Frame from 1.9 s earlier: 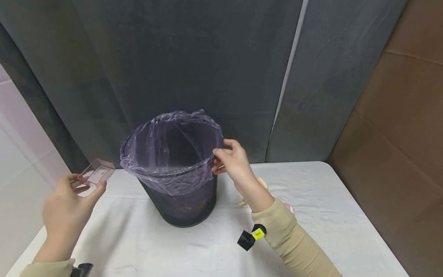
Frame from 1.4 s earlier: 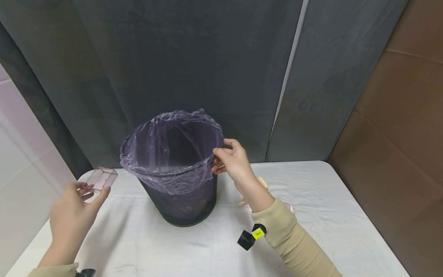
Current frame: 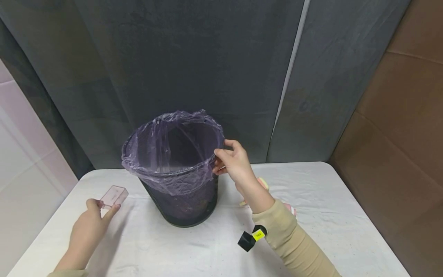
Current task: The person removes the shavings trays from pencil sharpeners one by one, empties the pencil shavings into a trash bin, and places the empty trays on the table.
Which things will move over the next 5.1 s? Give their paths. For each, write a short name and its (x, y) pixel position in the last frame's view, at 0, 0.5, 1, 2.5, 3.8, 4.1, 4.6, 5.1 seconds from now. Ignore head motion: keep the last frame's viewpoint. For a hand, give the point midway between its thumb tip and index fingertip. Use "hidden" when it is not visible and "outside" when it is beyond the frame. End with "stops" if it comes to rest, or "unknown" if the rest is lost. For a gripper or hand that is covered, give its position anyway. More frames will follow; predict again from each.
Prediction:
empty clear pink shavings tray: (113, 197) (117, 200) (116, 205) (119, 213) stops
left hand: (100, 203) (103, 206) (102, 210) (105, 222) (124, 214) (137, 216) (157, 220) (171, 218)
right hand: (209, 146) (209, 145) (209, 145) (209, 145) (232, 157) (241, 163) (248, 176) (252, 183)

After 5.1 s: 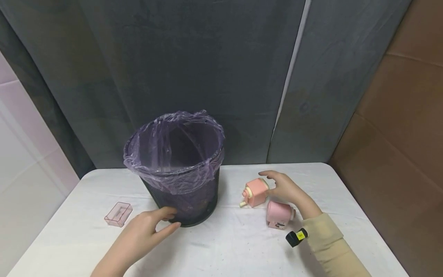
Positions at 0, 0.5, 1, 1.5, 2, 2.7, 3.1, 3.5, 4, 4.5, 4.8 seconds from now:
peach and cream crank pencil sharpener: (256, 192) (256, 192) (256, 192) (257, 193) (257, 190) (256, 191) (256, 195) (256, 198) (254, 204) (253, 211) (251, 214)
left hand: (172, 217) (185, 214) (191, 210) (200, 207) (206, 206) (216, 203) (221, 203) (224, 203) (230, 206) (235, 211) (234, 214)
right hand: (252, 183) (250, 185) (250, 186) (249, 188) (250, 185) (249, 187) (249, 191) (249, 196) (248, 202) (247, 208) (246, 212)

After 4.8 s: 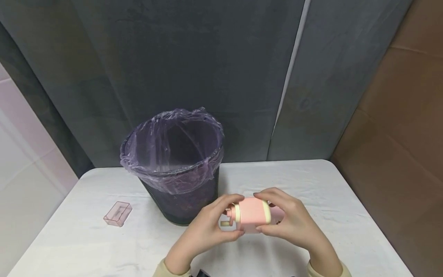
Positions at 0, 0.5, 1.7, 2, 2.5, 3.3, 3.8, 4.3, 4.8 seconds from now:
peach and cream crank pencil sharpener: (251, 214) (244, 214) (239, 217) (239, 217) (239, 218) (228, 211) (227, 208) (226, 217) (221, 232)
left hand: (234, 214) (226, 214) (220, 216) (220, 216) (220, 216) (212, 211) (211, 208) (209, 218) (204, 229)
right hand: (246, 212) (242, 209) (243, 224) (242, 223) (243, 223) (255, 218) (261, 213) stops

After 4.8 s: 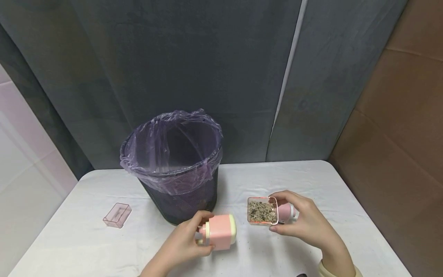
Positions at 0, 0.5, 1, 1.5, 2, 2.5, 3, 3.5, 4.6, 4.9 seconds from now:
peach and cream crank pencil sharpener: (220, 232) (217, 239) (214, 242) (212, 243) stops
clear orange shavings tray: (262, 211) (262, 211) (261, 212) (257, 211) (251, 210) (245, 196) (240, 176) (233, 159) (220, 139) (217, 135)
left hand: (203, 229) (201, 237) (200, 241) (198, 243) (194, 239) (168, 219) (137, 194) (121, 174) (126, 168) (127, 167)
right hand: (260, 213) (259, 212) (258, 213) (253, 212) (249, 211) (242, 198) (238, 179) (232, 162) (218, 142) (214, 137)

